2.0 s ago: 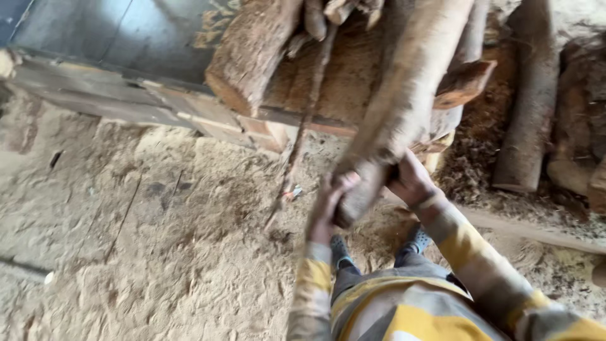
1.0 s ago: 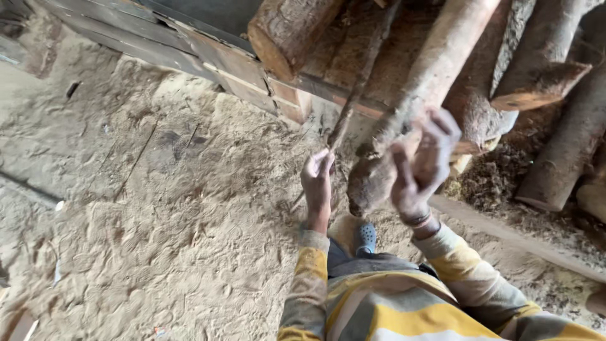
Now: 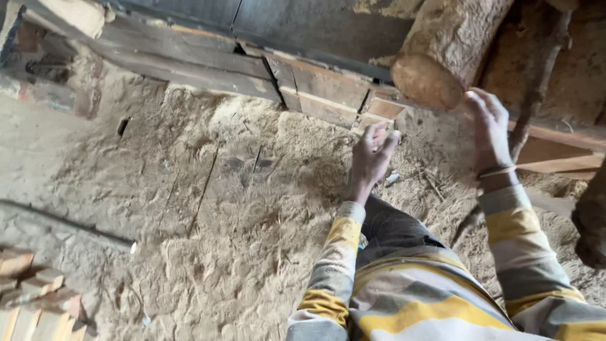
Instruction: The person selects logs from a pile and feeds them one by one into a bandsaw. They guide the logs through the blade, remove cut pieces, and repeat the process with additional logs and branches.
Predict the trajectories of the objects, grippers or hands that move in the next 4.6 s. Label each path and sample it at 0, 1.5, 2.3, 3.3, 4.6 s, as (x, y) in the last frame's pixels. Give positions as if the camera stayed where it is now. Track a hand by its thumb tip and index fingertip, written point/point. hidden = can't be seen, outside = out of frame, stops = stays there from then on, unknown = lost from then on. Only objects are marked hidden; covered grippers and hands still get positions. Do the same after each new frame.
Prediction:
thick rough-barked log: (454, 43) (416, 9) (448, 51) (444, 57) (395, 69)
left hand: (395, 132)/(383, 122) (345, 38)/(363, 64) (357, 99)/(360, 119) (358, 118)/(373, 130) (314, 122)/(333, 139)
right hand: (474, 98)/(470, 91) (386, 74)/(386, 81) (428, 145)/(423, 150) (452, 123)/(432, 128) (422, 96)/(422, 98)

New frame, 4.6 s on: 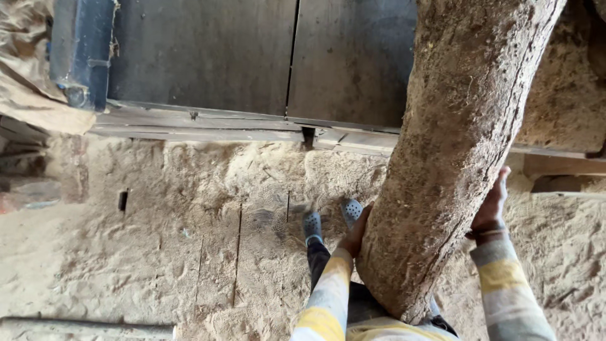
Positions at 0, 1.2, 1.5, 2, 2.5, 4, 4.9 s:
thick rough-barked log: (459, 133) (372, 230) (378, 231) (389, 234) (386, 221) (382, 204) (379, 178)
left hand: (369, 202)/(388, 209) (295, 306)/(325, 288) (304, 318)/(332, 297) (326, 316)/(339, 299) outside/(329, 310) (328, 334)/(317, 292) (325, 280)/(310, 236)
right hand: (509, 167)/(494, 157) (434, 250)/(421, 211) (442, 248)/(416, 212) (402, 239)/(371, 220) (400, 233)/(374, 216) (390, 216)/(376, 203) (409, 195)/(403, 180)

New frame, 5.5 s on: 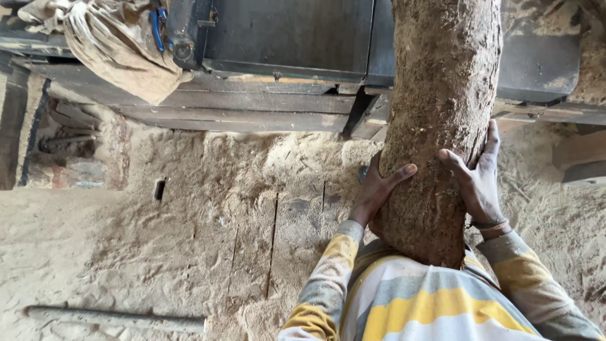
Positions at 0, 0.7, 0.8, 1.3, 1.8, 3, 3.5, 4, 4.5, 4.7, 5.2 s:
thick rough-barked log: (439, 114) (440, 90) (440, 90) (441, 80) (440, 64) (445, 44) (443, 37) (443, 109) (486, 172) (494, 174) (488, 170)
left hand: (410, 174)/(379, 150) (391, 148)/(391, 148) (387, 145)/(397, 150) (384, 132)/(399, 137) (384, 116)/(400, 126) (386, 85)/(405, 95) (387, 76)/(402, 91) (390, 145)/(397, 152) (439, 220)/(410, 203) (454, 231)/(418, 203) (488, 263)/(424, 210)
right hand: (440, 153)/(496, 116) (441, 138)/(497, 99) (441, 136)/(497, 97) (444, 119)/(496, 81) (443, 101)/(499, 61) (455, 64)/(502, 37) (470, 96)/(445, 100) (411, 196)/(390, 198) (455, 258)/(428, 255) (481, 266)/(450, 261) (472, 245)/(441, 243)

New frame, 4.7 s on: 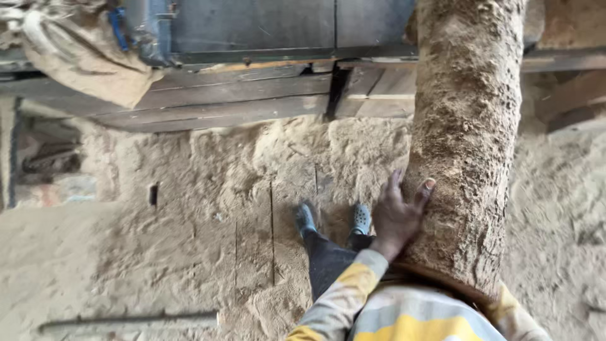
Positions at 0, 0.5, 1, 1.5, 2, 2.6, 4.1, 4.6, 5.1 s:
thick rough-barked log: (466, 128) (461, 125) (459, 119) (410, 130) (354, 141) (352, 128) (364, 80) (365, 84) (369, 85)
left hand: (429, 186)/(396, 167) (466, 214)/(403, 172) (448, 207)/(393, 168) (355, 201)/(388, 210) (343, 208)/(374, 216) (322, 197)/(342, 197) (328, 154)/(341, 149) (330, 146)/(336, 145) (352, 143)/(325, 134)
right hand: (464, 220)/(436, 221) (455, 202)/(426, 205) (460, 187)/(431, 192) (452, 190)/(438, 186) (404, 190)/(402, 191) (362, 124)/(352, 132) (369, 83)/(361, 90) (379, 75)/(372, 81) (416, 84)/(416, 81)

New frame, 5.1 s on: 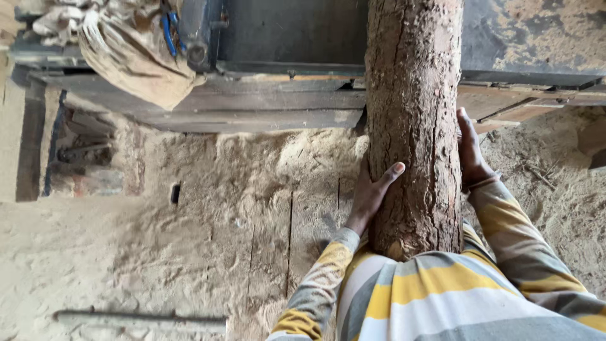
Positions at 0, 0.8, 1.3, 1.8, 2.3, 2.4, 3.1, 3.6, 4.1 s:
thick rough-barked log: (413, 109) (411, 81) (410, 69) (414, 76) (422, 82) (421, 85) (418, 51) (418, 30) (416, 11)
left hand: (394, 169)/(360, 154) (396, 140)/(371, 123) (395, 119)/(367, 109) (375, 137)/(394, 145) (383, 136)/(402, 142) (384, 133)/(397, 146) (402, 108)/(372, 107) (411, 88)/(384, 83) (415, 66)/(382, 60)
right hand: (464, 112)/(461, 107) (451, 84)/(445, 77) (454, 66)/(445, 65) (462, 113)/(432, 115) (477, 120)/(460, 119) (476, 124)/(461, 121) (460, 96)/(458, 77) (458, 79)/(460, 61) (455, 56)/(459, 37)

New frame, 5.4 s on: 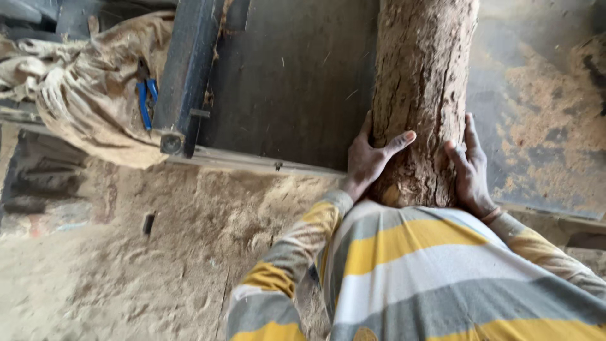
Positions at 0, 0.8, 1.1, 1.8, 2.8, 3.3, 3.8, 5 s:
thick rough-barked log: (422, 85) (419, 115) (419, 112) (425, 72) (427, 41) hidden hidden hidden
left hand: (410, 138)/(385, 113) (387, 132)/(371, 112) (386, 128)/(373, 115) (396, 73)/(381, 64) (378, 128)/(375, 116) (386, 136)/(381, 126) (383, 135)/(379, 128) (381, 134)/(378, 128)
right hand: (450, 144)/(470, 114) (456, 128)/(467, 116) (460, 131)/(470, 121) (476, 82)/(477, 70) (495, 13)/(489, 31) unknown

